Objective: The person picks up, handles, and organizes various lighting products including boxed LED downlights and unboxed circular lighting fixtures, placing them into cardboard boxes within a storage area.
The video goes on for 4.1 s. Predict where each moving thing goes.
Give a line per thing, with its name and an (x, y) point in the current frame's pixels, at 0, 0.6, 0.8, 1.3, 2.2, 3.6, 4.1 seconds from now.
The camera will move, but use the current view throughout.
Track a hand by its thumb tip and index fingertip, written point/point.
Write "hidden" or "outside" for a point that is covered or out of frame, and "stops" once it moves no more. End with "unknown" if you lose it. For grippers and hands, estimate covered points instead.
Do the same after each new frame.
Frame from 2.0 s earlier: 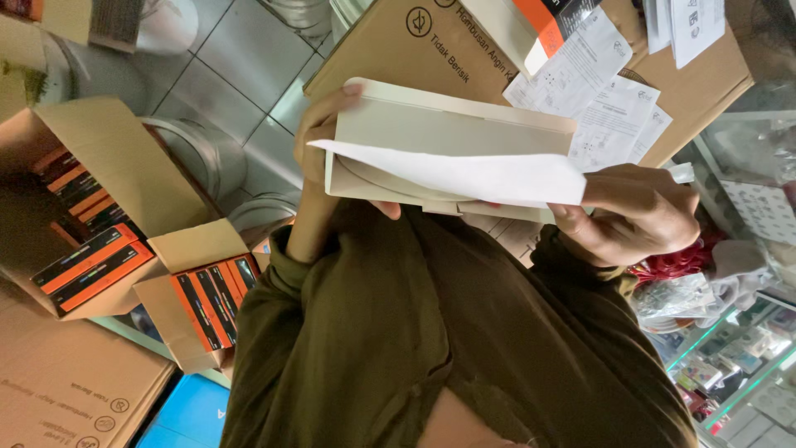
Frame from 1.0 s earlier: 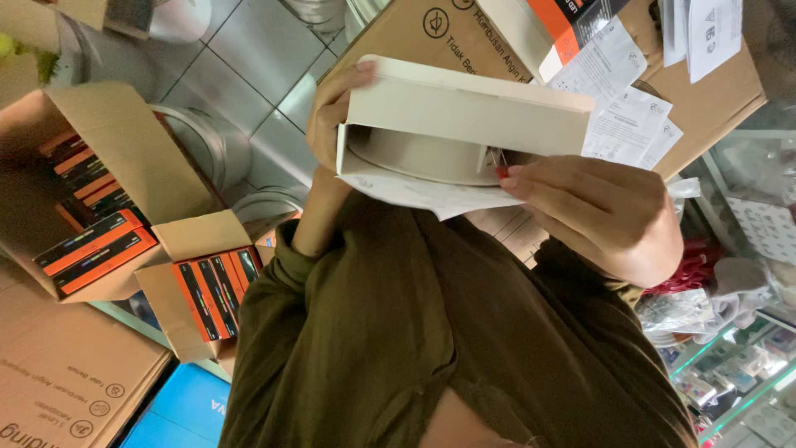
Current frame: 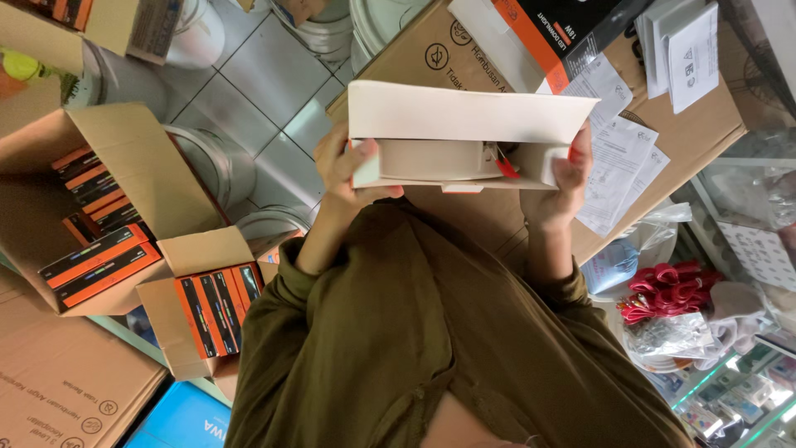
black and orange LED downlight box: (460, 143) (457, 150) (451, 143) (452, 135) (460, 137) (467, 129) (480, 133)
left hand: (406, 195)/(371, 138) (384, 168)/(360, 139) (378, 172)/(370, 156) (377, 161)/(368, 146) (394, 195)/(377, 153) (408, 166)/(374, 146) (422, 162)/(391, 147)
right hand: (571, 168)/(561, 114) (554, 177)/(554, 154) (531, 161)/(538, 151) (516, 156)/(531, 142) (514, 165)/(532, 146) (466, 169)/(473, 170) (481, 165)/(485, 173)

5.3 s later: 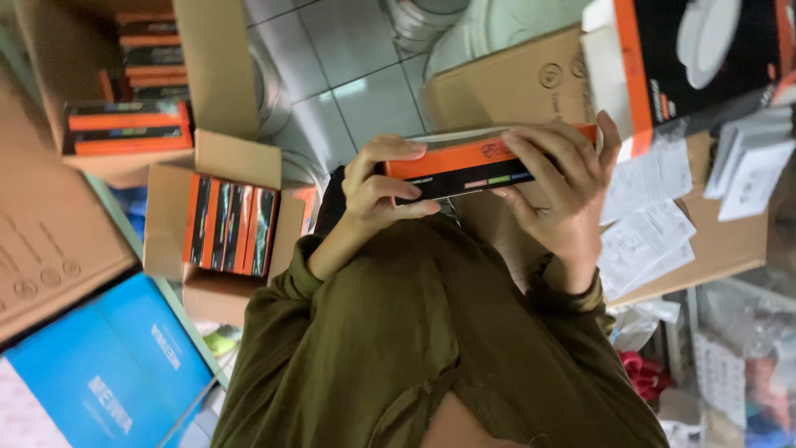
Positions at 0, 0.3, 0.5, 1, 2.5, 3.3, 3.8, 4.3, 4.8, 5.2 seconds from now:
black and orange LED downlight box: (479, 162) (382, 157) (298, 134) outside (87, 42) (116, 110) (116, 110) (116, 110) hidden hidden
left hand: (443, 209)/(409, 186) (309, 197)/(274, 177) (191, 172)/(157, 157) outside (90, 66)/(23, 52) outside outside outside outside outside
right hand: (486, 188)/(512, 142) (353, 178)/(348, 120) (236, 152)/(209, 92) outside (43, 42)/outside outside outside unknown

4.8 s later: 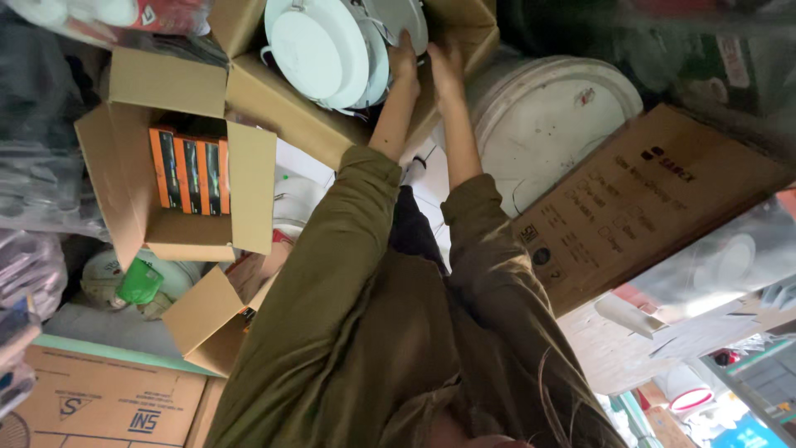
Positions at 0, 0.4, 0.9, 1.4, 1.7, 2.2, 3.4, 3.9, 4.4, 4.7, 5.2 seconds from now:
round white downlight with metal clips: (398, 19) (410, 10) (416, 29) (321, 9) (321, 1) (327, 7) (404, 41) (418, 55) (434, 54) (439, 50) hidden
round white downlight with red clips: hidden hidden hidden hidden hidden hidden (520, 69) (567, 75) (599, 97) (628, 216) outside
left hand: outside/(394, 8) (427, 16)/(388, 4) (392, 62)/(391, 54) (305, 44)/(282, 10) (305, 43)/outside (308, 37)/outside outside (423, 9)/(414, 9) (465, 11)/(450, 4) (466, 114)/(462, 80) (472, 310)/(475, 271)
right hand: (427, 30)/(451, 16) (435, 34)/(448, 6) (510, 24)/(510, 5) (403, 15)/(411, 4) (393, 41)/(400, 36) (412, 39)/(417, 29) (517, 114)/(550, 81) (550, 125)/(581, 94) (555, 137)/(591, 101) (562, 197)/(594, 160) (550, 351)/(577, 334)

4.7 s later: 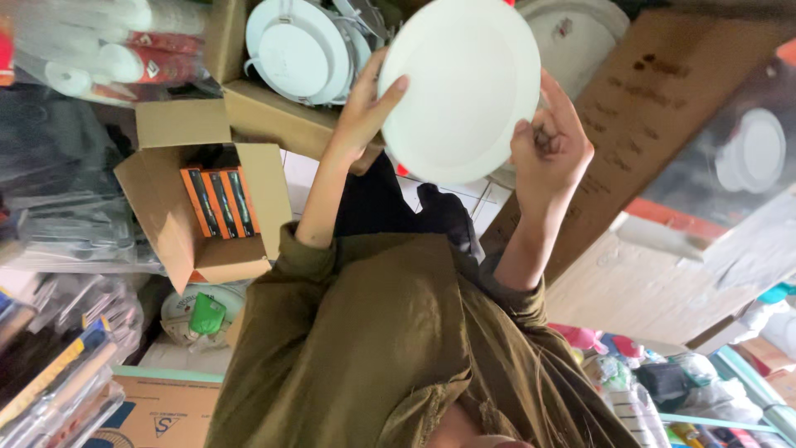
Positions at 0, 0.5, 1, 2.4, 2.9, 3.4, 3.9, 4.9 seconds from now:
black and orange LED downlight box: (734, 162) (734, 162) (734, 162) (555, 218) (561, 269) (525, 303) (553, 387) outside
round white downlight with red clips: (459, 90) (549, 371) (607, 424) outside stops
left hand: (408, 76)/(401, 47) (457, 266)/(451, 226) (536, 331)/(522, 296) (464, 247)/(454, 232) (474, 370)/(417, 344) (468, 395)/(412, 372) outside outside
right hand: (525, 126)/(543, 75) (570, 298)/(596, 272) (610, 340)/(627, 323) unknown

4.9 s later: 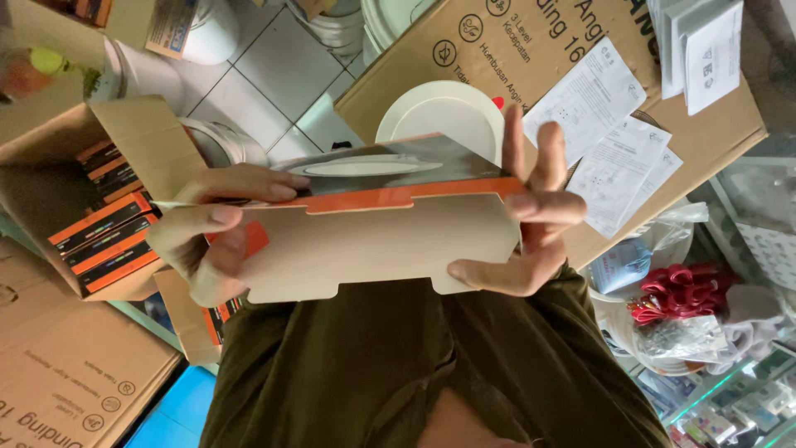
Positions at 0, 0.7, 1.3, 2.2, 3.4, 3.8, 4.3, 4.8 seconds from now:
black and orange LED downlight box: (379, 218) (345, 181) (350, 200) (382, 198) (395, 175) (401, 183) (398, 163) (397, 158)
left hand: (232, 232)/(235, 202) (260, 291)/(273, 280) (246, 267)/(248, 243) (348, 264)/(329, 271) (348, 256)/(325, 211) (358, 252)/(322, 203) (351, 224)/(309, 176) (335, 216)/(258, 185)
right hand: (428, 251)/(461, 274) (539, 227)/(518, 226) (542, 275)/(510, 246) (550, 181)/(533, 179) (529, 129)/(515, 123) (562, 154)/(499, 138) (604, 132)/(545, 98) (526, 136)/(555, 96)

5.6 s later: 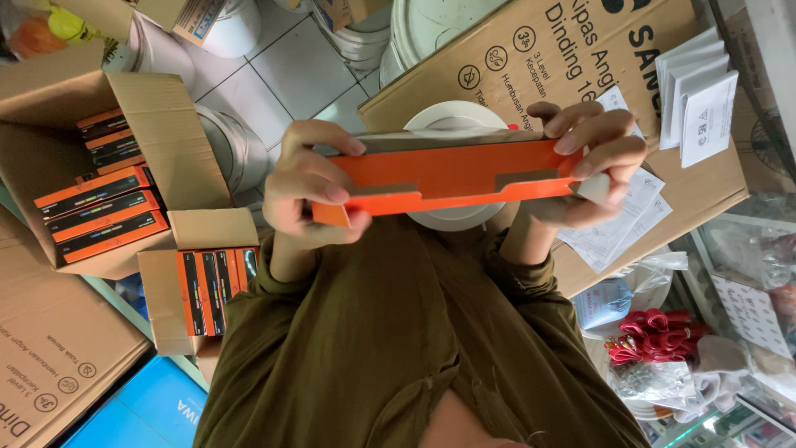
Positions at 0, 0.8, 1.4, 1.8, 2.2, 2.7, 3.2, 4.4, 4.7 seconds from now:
black and orange LED downlight box: (448, 172) (419, 173) (414, 170) (433, 178) (428, 166) (431, 143) (436, 130) (428, 151) (435, 150)
left hand: (374, 214)/(336, 184) (380, 283)/(357, 241) (321, 252)/(370, 238) (321, 217)/(342, 194) (327, 198)/(331, 189) (383, 216)/(359, 204) (370, 185)/(367, 141) (359, 238)/(359, 192) (370, 221)/(363, 186)
right hand: (623, 183)/(582, 163) (527, 188)/(546, 167) (536, 184)/(547, 166) (514, 245)/(524, 235) (507, 229)/(519, 221) (445, 192)/(457, 171) (444, 186)/(448, 186) (509, 168)/(541, 84) (524, 162)/(549, 100)

